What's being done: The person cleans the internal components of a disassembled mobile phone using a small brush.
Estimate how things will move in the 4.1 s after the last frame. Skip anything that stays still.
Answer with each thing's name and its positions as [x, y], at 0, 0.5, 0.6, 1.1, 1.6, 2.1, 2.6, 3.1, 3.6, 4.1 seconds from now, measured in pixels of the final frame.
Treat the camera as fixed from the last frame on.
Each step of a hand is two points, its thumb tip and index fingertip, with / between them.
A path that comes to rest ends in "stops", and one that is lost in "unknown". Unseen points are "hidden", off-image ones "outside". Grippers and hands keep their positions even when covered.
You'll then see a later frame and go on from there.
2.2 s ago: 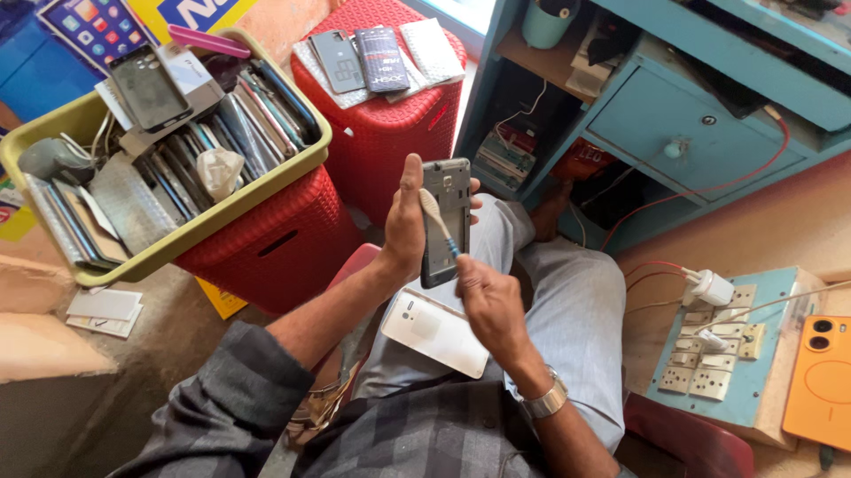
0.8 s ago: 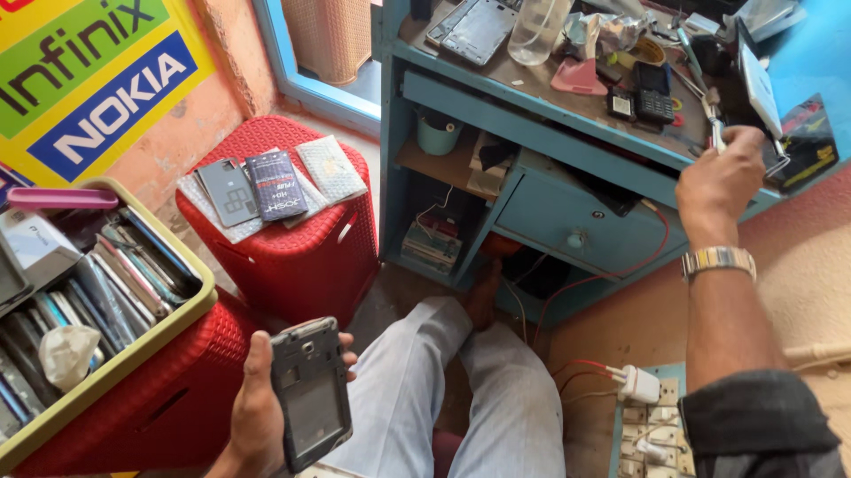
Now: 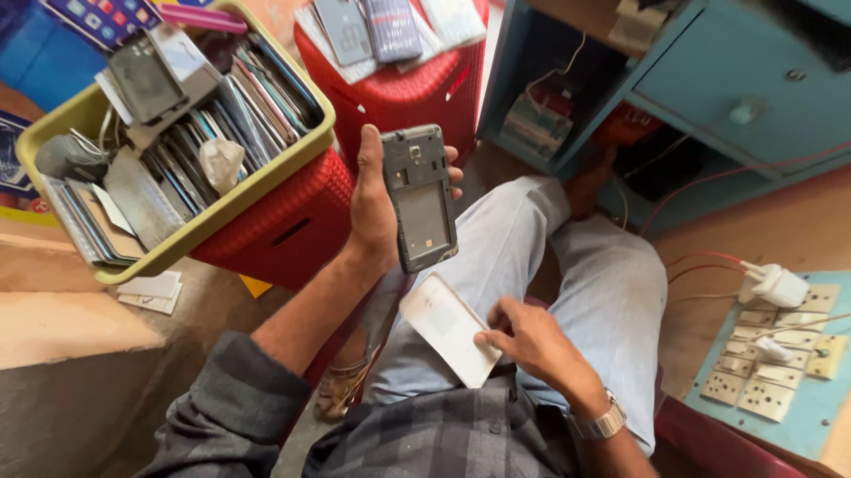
dark grey smartphone body: [419, 197] [454, 259] [461, 291] [469, 292] [572, 253] [568, 259] [563, 261] [543, 274] [506, 280] [490, 251]
white phone back cover: [449, 328] hidden hidden hidden [400, 313] [391, 330] [434, 310] [492, 282] [503, 280] [489, 251]
left hand: [362, 131]/[438, 139] [416, 197]/[461, 213] [413, 233]/[467, 239] [420, 239]/[482, 249] [464, 259]/[451, 248] [473, 288]/[461, 283] [458, 279]/[456, 257] [471, 214]/[484, 192] [480, 223]/[484, 207] [437, 198]/[454, 190]
right hand: [478, 337]/[495, 325] [480, 320]/[498, 297] [499, 305]/[508, 278] [479, 303]/[486, 289] [590, 269]/[571, 262] [587, 274]/[564, 266] [582, 276]/[562, 262] [556, 284]/[533, 273] [541, 288]/[511, 270] [514, 301]/[493, 287]

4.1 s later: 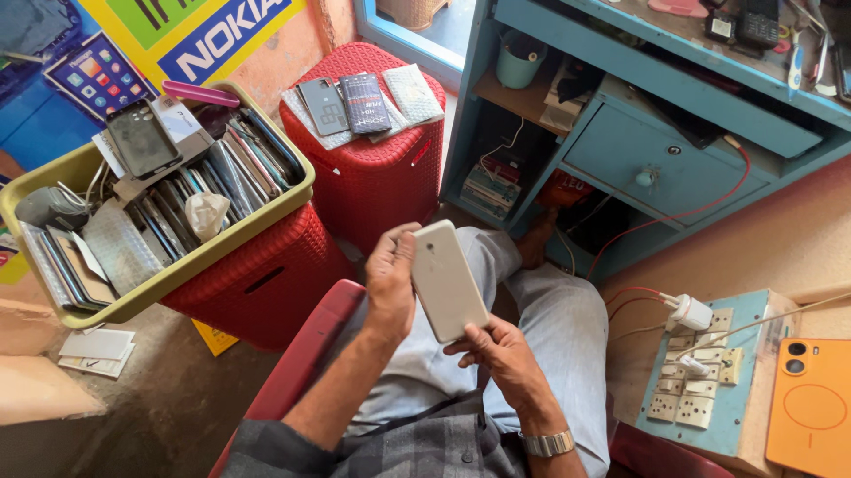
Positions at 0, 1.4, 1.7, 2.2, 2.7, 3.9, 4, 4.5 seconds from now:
dark grey smartphone body: [449, 281] [404, 116] [400, 112] [386, 92] outside outside outside outside
white phone back cover: [449, 281] [404, 118] [399, 114] [384, 95] outside hidden hidden hidden
left hand: [405, 236]/[419, 230] [400, 135]/[398, 127] [397, 123]/[394, 122] [380, 100]/[378, 97] outside outside outside [554, 19]/outside
right hand: [470, 324]/[454, 315] [509, 341]/[516, 333] unknown

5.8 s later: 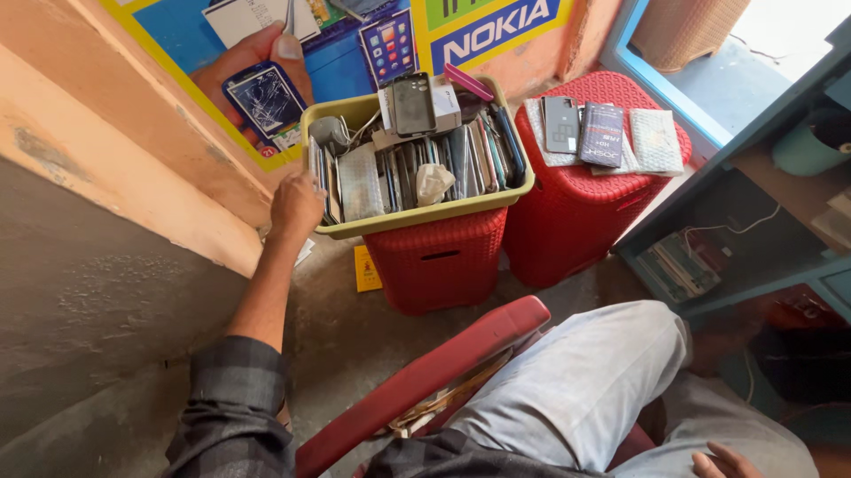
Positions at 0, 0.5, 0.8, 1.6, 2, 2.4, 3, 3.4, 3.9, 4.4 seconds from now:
gold back cover with grey backing: [330, 190] [330, 190] [322, 171] [353, 149] [619, 311] [633, 340] [586, 246] [552, 136] [537, 128] [576, 107]
phone screen frame with orange ribbon cables: hidden hidden hidden hidden [636, 332] [643, 374] [667, 370] [678, 400] [650, 424] [625, 410]
light blue phone back cover: hidden hidden hidden hidden hidden hidden [659, 365] [670, 394] [643, 419] [618, 403]
left hand: [322, 192]/[313, 180] [334, 199]/[312, 189] [335, 200]/[319, 199] [337, 170]/[340, 176] [560, 315]/[564, 324] [583, 321]/[592, 322] [546, 235]/[557, 230] [531, 132]/[534, 125] [520, 123]/[517, 119] [643, 324]/[648, 283]
right hand: [687, 432]/[703, 424] [700, 433]/[716, 430] [695, 438]/[712, 432] [705, 448]/[719, 442] [664, 369]/[631, 342] [666, 371]/[633, 361] [706, 381]/[669, 360] [716, 411]/[688, 384] [680, 422]/[662, 409] [653, 424]/[643, 413]

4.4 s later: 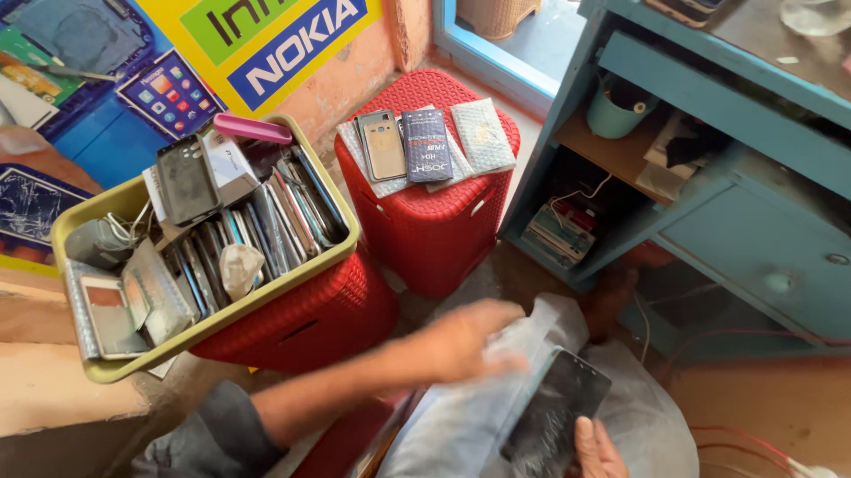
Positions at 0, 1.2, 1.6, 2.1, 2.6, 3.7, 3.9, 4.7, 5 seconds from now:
phone screen frame with orange ribbon cables: [556, 416] [502, 366] [499, 365] [497, 363] [489, 353] [493, 352] [496, 354] [497, 357] [501, 345]
light blue phone back cover: [548, 412] [561, 406] [580, 408] [581, 407] [573, 409] stops
left hand: [519, 365]/[518, 311] [486, 378]/[530, 348] [485, 372]/[528, 346] [476, 330]/[532, 339] [459, 313]/[524, 324] [466, 320]/[524, 325] [491, 351]/[498, 293] [514, 380]/[478, 283] [521, 392]/[478, 288]
right hand: [583, 424]/[573, 412] [596, 415]/[568, 392] [618, 422]/[588, 396] [619, 420]/[588, 394] [611, 416]/[580, 398] stops

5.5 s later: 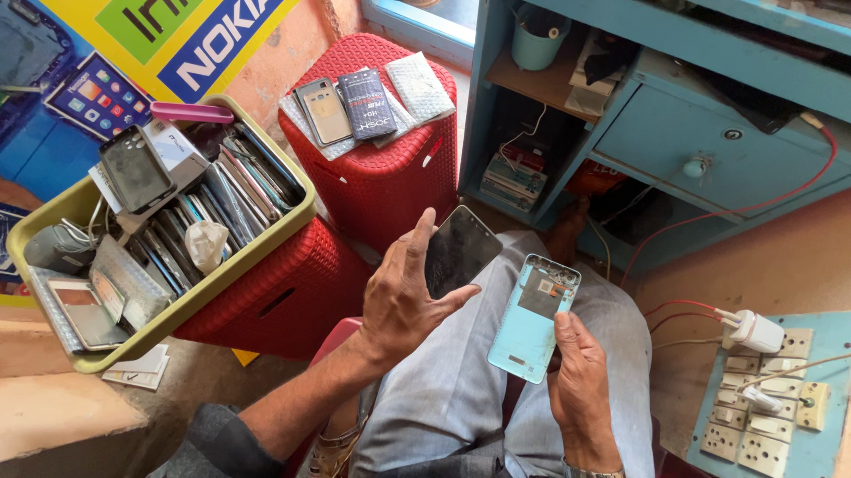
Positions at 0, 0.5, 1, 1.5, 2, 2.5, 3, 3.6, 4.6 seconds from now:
phone screen frame with orange ribbon cables: [459, 255] [437, 249] [429, 246] [428, 246] [431, 248] [465, 280] [492, 303] [451, 254] [458, 267]
light blue phone back cover: [535, 319] [536, 319] [535, 317] [535, 319] [533, 319] [530, 332] [526, 351] [607, 338] [608, 346]
left hand: [478, 293]/[423, 211] [407, 222]/[460, 221] [395, 221]/[454, 215] [393, 223]/[450, 215] [415, 229]/[455, 225] [486, 298]/[485, 277] [506, 331]/[510, 306] [465, 256]/[474, 240] [429, 239]/[483, 245]
right hand: [567, 317]/[540, 307] [568, 317]/[542, 308] [566, 316]/[540, 310] [567, 317]/[541, 310] [564, 316]/[538, 306] [555, 317]/[535, 313] [545, 301]/[526, 309] [624, 292]/[558, 271] [624, 296]/[565, 280]

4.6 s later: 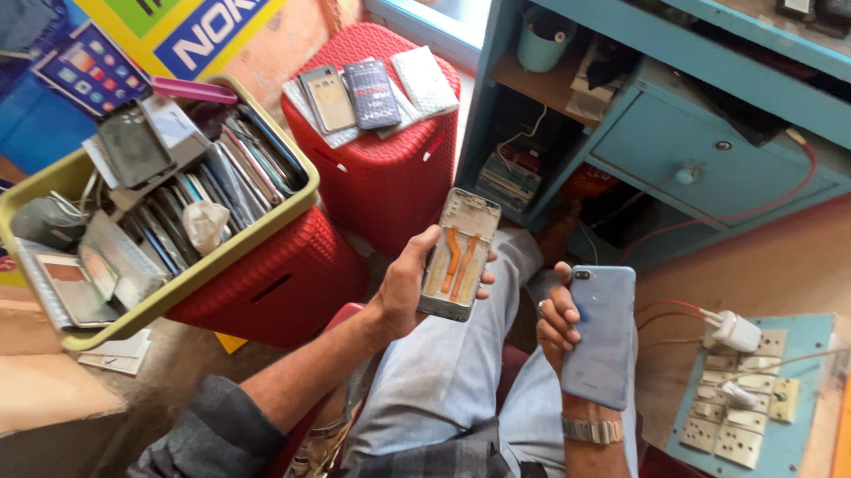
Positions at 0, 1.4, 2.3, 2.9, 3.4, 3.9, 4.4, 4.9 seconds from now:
phone screen frame with orange ribbon cables: [459, 254] [468, 251] [437, 246] [429, 242] [330, 117] [309, 109] [393, 207] [429, 216]
light blue phone back cover: [598, 335] [555, 317] [540, 316] [491, 221] [373, 97] [383, 93] stops
left hand: [432, 225]/[483, 234] [488, 286]/[446, 210] [440, 241]/[464, 230] [446, 266]/[445, 236] [363, 137]/[353, 118] [332, 119]/[318, 110] [380, 179]/[412, 184] [393, 177]/[450, 184]
right hand: [615, 288]/[560, 271] [585, 280]/[563, 280] [583, 280]/[564, 281] [571, 245]/[547, 239] [600, 287]/[584, 289] [602, 286]/[585, 283] outside/[841, 144] outside

